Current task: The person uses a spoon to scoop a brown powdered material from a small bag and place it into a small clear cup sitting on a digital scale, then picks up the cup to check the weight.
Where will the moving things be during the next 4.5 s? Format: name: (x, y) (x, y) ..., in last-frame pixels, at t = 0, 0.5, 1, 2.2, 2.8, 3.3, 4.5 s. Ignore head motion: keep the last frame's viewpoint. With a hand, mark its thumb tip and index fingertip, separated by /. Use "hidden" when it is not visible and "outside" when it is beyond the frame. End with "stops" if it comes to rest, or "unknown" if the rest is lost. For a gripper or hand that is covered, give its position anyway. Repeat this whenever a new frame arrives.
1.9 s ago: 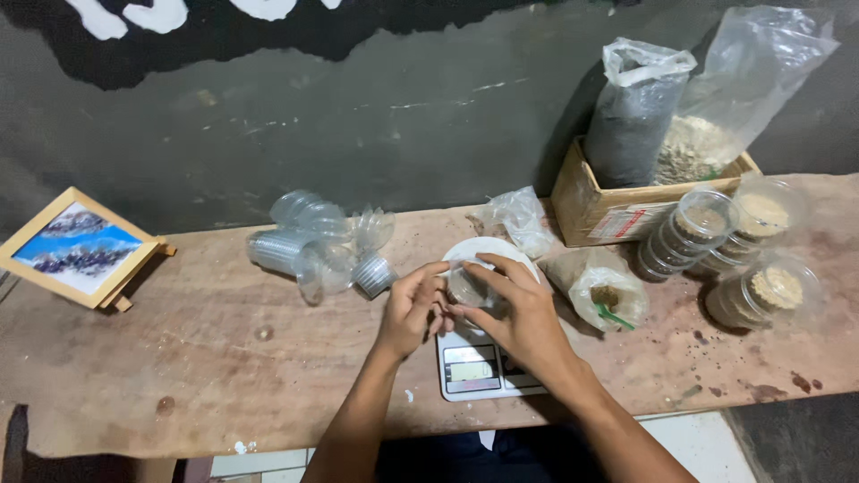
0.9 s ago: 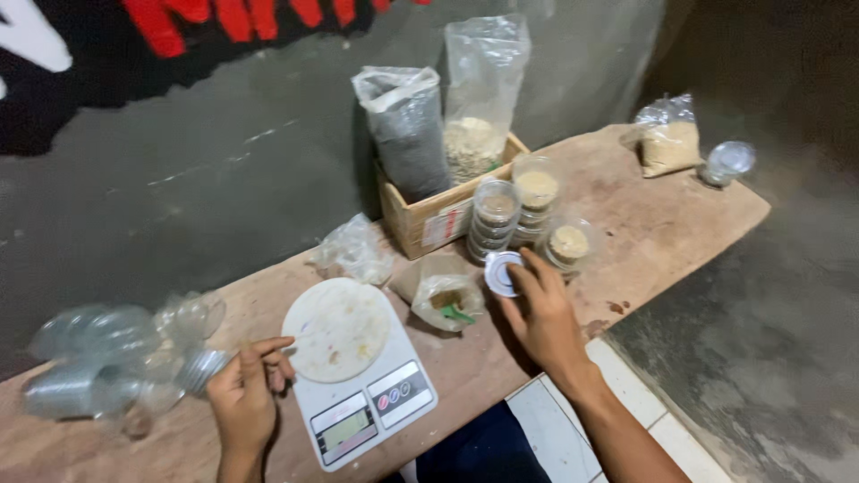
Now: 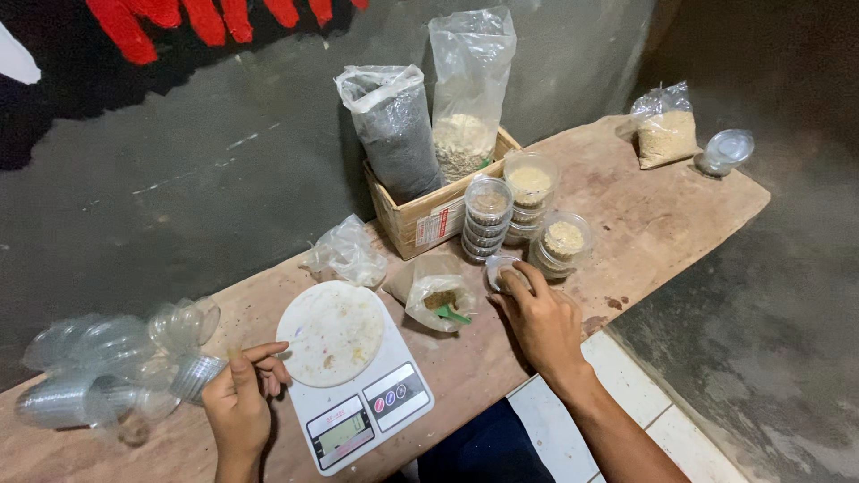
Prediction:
small clear cup with hinged lid: hidden hidden hidden hidden (215, 351) (223, 346) (319, 355)
stack of small clear cups with hinged lids: (196, 377) (196, 377) (196, 377) (190, 365) (196, 359) (172, 370) (192, 383)
left hand: (236, 353)/(283, 348) (248, 349)/(270, 368) (275, 353)/(271, 370) (178, 390)/(163, 357) (183, 383)/(175, 358) (176, 381)/(158, 355) (293, 375)/(246, 326)
right hand: (491, 294)/(505, 274) (449, 339)/(452, 329) (359, 368)/(353, 354) (201, 371)/(213, 377) (209, 354)/(228, 347) (226, 345)/(232, 337) (340, 376)/(333, 354)

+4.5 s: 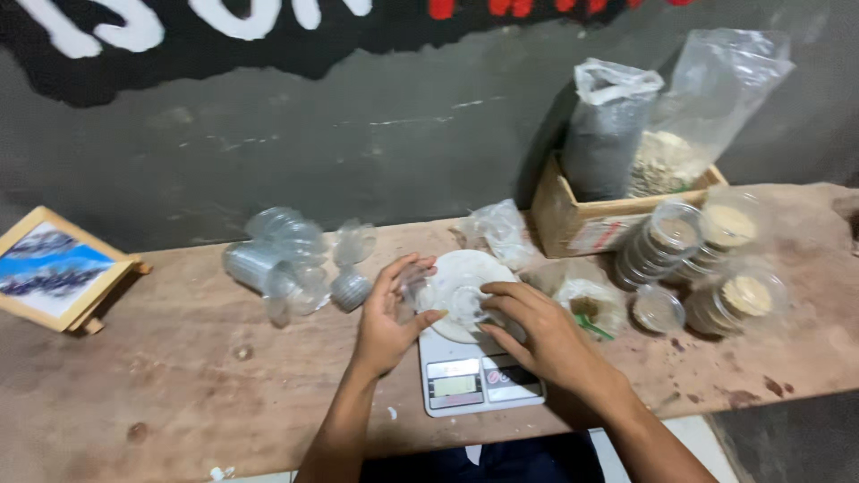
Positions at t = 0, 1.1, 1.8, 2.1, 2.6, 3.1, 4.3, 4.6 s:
green plastic spoon: (592, 326) (592, 326) (586, 311) (599, 308) (591, 316) (601, 322) (609, 325) (612, 327)
right hand: (483, 329)/(481, 307) (597, 346)/(605, 331) (594, 319)/(595, 304) (601, 339)/(599, 314) (592, 324)/(583, 304) (611, 330)/(612, 327) (621, 337)/(619, 329) (627, 339)/(623, 334)

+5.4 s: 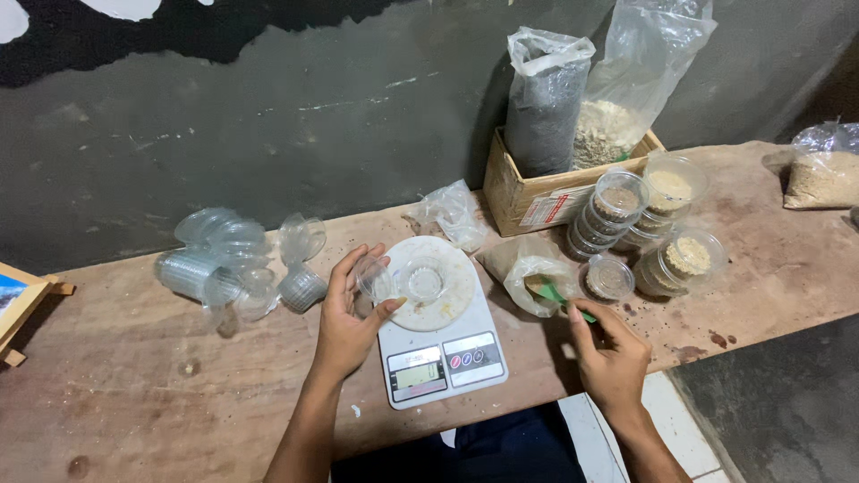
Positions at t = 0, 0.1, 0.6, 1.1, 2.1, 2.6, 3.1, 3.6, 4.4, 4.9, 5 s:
green plastic spoon: (564, 301) (566, 301) (557, 303) (457, 277) (446, 270) (450, 268) (486, 281) (580, 294) (543, 293) (558, 297) (557, 296)
left hand: (398, 299)/(366, 248) (397, 300)/(366, 248) (395, 296)/(365, 245) (395, 291)/(361, 240) (393, 290)/(357, 236) (398, 295)/(354, 236) (357, 292)/(335, 238) (341, 293)/(343, 239) (335, 290)/(338, 239) (344, 294)/(340, 239) (343, 292)/(339, 239)
right hand: (574, 313)/(571, 303) (580, 313)/(580, 304) (574, 314)/(573, 303) (469, 283)/(465, 276) (461, 288)/(449, 278) (465, 288)/(453, 275) (511, 285)/(504, 275) (610, 300)/(603, 293) (546, 298)/(541, 290) (562, 310)/(560, 298) (562, 311)/(560, 298)

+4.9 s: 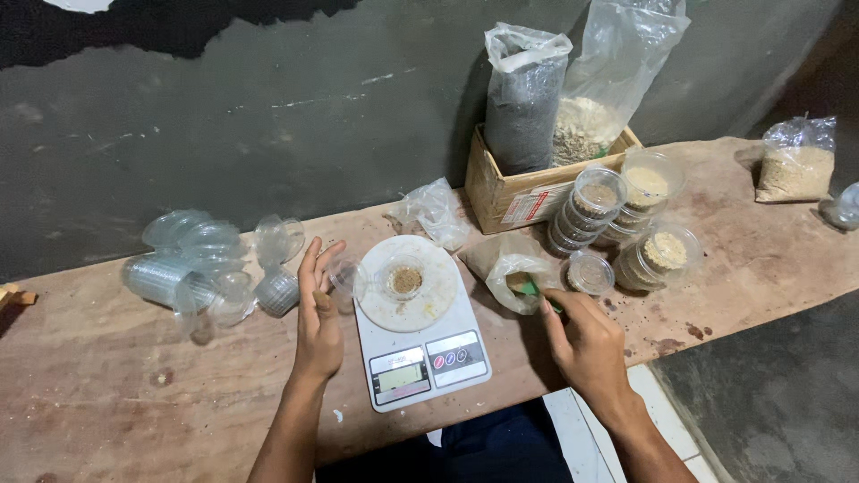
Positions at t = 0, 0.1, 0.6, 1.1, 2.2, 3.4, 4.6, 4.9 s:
green plastic spoon: (540, 294) (539, 293) (547, 295) (542, 304) (425, 282) (489, 274) (528, 293) (520, 284)
right hand: (544, 307)/(542, 295) (544, 308)/(542, 295) (562, 309)/(559, 304) (569, 314)/(568, 309) (440, 289)/(431, 280) (520, 280)/(510, 273) (533, 302)/(533, 296) (520, 302)/(515, 293)

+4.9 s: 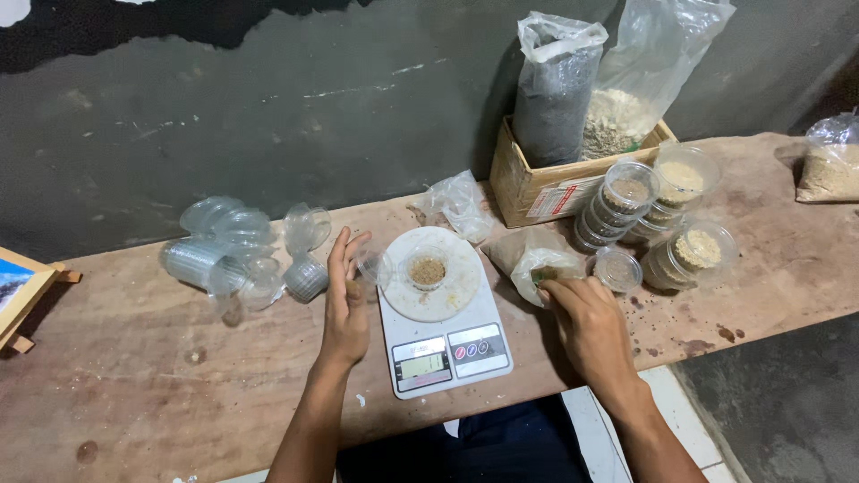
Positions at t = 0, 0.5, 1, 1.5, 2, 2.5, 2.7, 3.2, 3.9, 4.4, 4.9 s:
green plastic spoon: (546, 278) (552, 289) (551, 286) (568, 290) (571, 300) (515, 290) (473, 276) (444, 273) (447, 261) (434, 271) (437, 270)
right hand: (546, 296)/(541, 287) (562, 306)/(559, 292) (559, 309)/(557, 289) (584, 302)/(578, 296) (598, 313)/(593, 313) (540, 300)/(535, 294) (497, 281)/(491, 281) (461, 286)/(452, 278) (468, 285)/(452, 276) (453, 272)/(443, 267) (453, 267)/(446, 265)

